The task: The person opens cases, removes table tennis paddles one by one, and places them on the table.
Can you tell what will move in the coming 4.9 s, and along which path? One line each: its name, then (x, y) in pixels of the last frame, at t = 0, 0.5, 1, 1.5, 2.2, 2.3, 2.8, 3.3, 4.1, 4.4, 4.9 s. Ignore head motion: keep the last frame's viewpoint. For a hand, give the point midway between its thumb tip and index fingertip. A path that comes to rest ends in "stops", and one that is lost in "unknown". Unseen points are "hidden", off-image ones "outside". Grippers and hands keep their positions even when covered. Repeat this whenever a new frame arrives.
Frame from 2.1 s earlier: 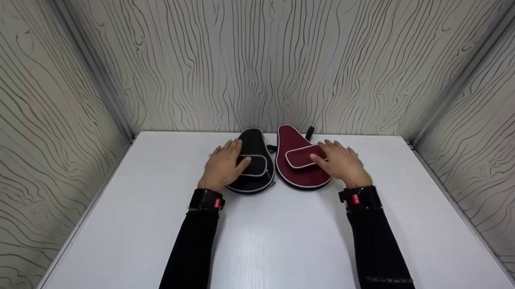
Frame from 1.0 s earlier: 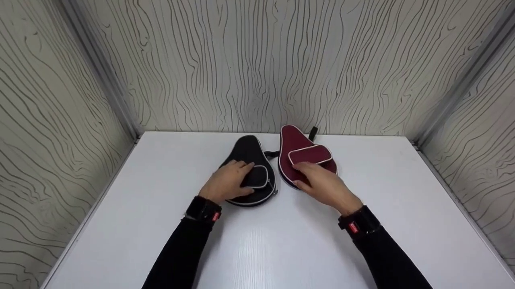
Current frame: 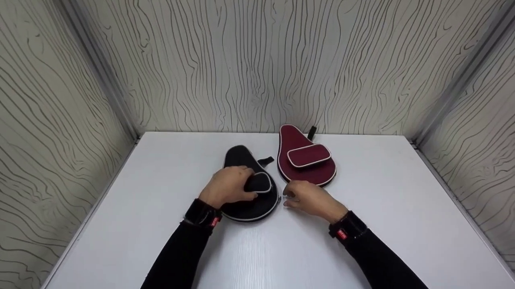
black paddle case with white trim: (248, 185) (251, 186) (250, 184) (249, 184) (248, 186) (249, 188) (250, 190) (251, 190) (245, 187) (240, 183) (236, 177)
left hand: (260, 192) (263, 190) (259, 191) (260, 189) (264, 192) (265, 195) (260, 187) (250, 194) unknown
right hand: (291, 207) (294, 209) (295, 211) (284, 224) (298, 206) (301, 204) (304, 202) (301, 202) (295, 205) (290, 204) (283, 201)

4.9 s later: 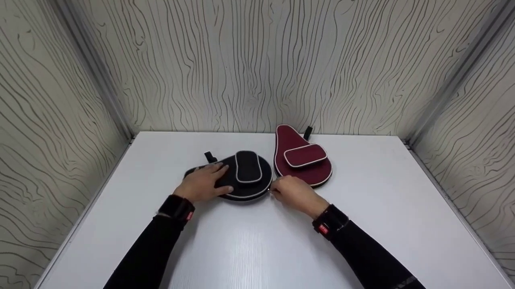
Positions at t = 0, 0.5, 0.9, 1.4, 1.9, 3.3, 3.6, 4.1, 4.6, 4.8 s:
black paddle case with white trim: (233, 177) (231, 173) (230, 171) (229, 169) (229, 173) (235, 189) (235, 189) (232, 186) (230, 182) (229, 180)
left hand: (236, 184) (234, 179) (234, 177) (232, 178) (232, 189) (250, 205) (253, 205) (253, 201) (253, 195) (252, 193)
right hand: (279, 201) (269, 200) (259, 199) (261, 192) (271, 184) (269, 176) (269, 176) (269, 179) (267, 181) (266, 182)

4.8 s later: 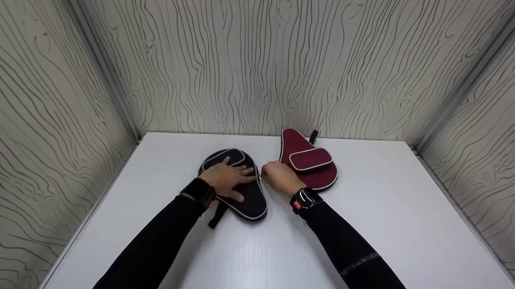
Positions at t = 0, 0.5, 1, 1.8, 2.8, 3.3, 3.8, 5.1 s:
black paddle case with white trim: (234, 182) (231, 178) (228, 173) (227, 172) (227, 172) (226, 172) (226, 172) (241, 201)
left hand: (257, 195) (256, 189) (255, 184) (253, 182) (254, 182) (253, 181) (253, 182) (259, 221)
right hand: (270, 184) (269, 186) (273, 189) (278, 198) (270, 214) (257, 215) (254, 213) (282, 205)

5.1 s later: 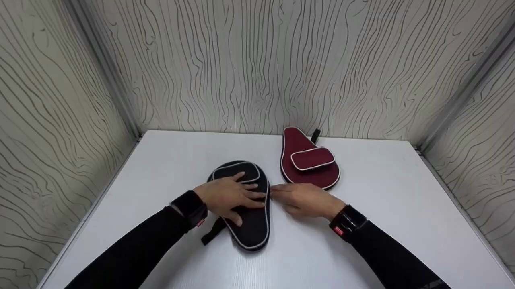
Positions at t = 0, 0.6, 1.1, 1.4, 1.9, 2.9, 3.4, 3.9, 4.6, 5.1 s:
black paddle case with white trim: (241, 201) (241, 201) (241, 201) (243, 200) (245, 191) (226, 188) stops
left hand: (260, 221) (260, 225) (258, 228) (253, 223) (242, 205) (220, 195) (224, 195) stops
right hand: (283, 205) (282, 207) (281, 205) (283, 205) (288, 203) (289, 202) (273, 201) (251, 211) (243, 216) (249, 200)

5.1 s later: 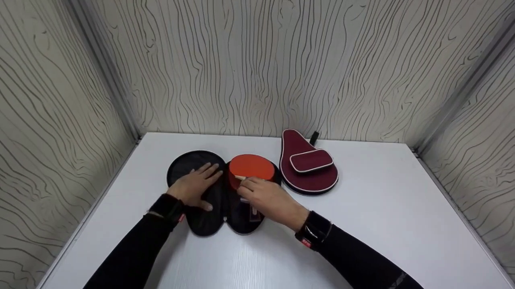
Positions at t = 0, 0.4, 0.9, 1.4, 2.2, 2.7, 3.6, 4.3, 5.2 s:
red table tennis paddle: (250, 173) (255, 165) (267, 155) (292, 146) (330, 139) (349, 138) (381, 144) (393, 148) (392, 148)
right hand: (249, 202) (260, 185) (276, 174) (302, 164) (346, 153) (366, 151) (397, 151) (415, 152) (414, 165)

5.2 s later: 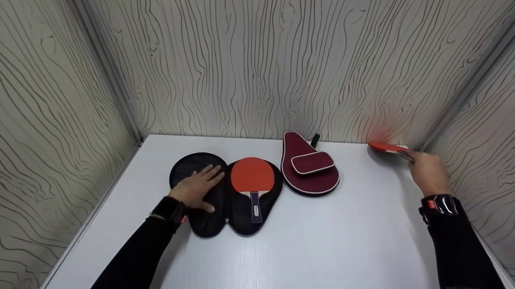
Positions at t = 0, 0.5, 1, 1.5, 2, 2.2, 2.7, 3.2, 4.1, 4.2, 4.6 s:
red table tennis paddle: (393, 150) (395, 157) (397, 158) (397, 163) (394, 163) (396, 163) stops
right hand: (415, 167) (415, 181) (412, 183) (414, 188) (417, 186) (417, 187) (419, 187) (400, 171) (342, 171) (336, 172) (311, 182)

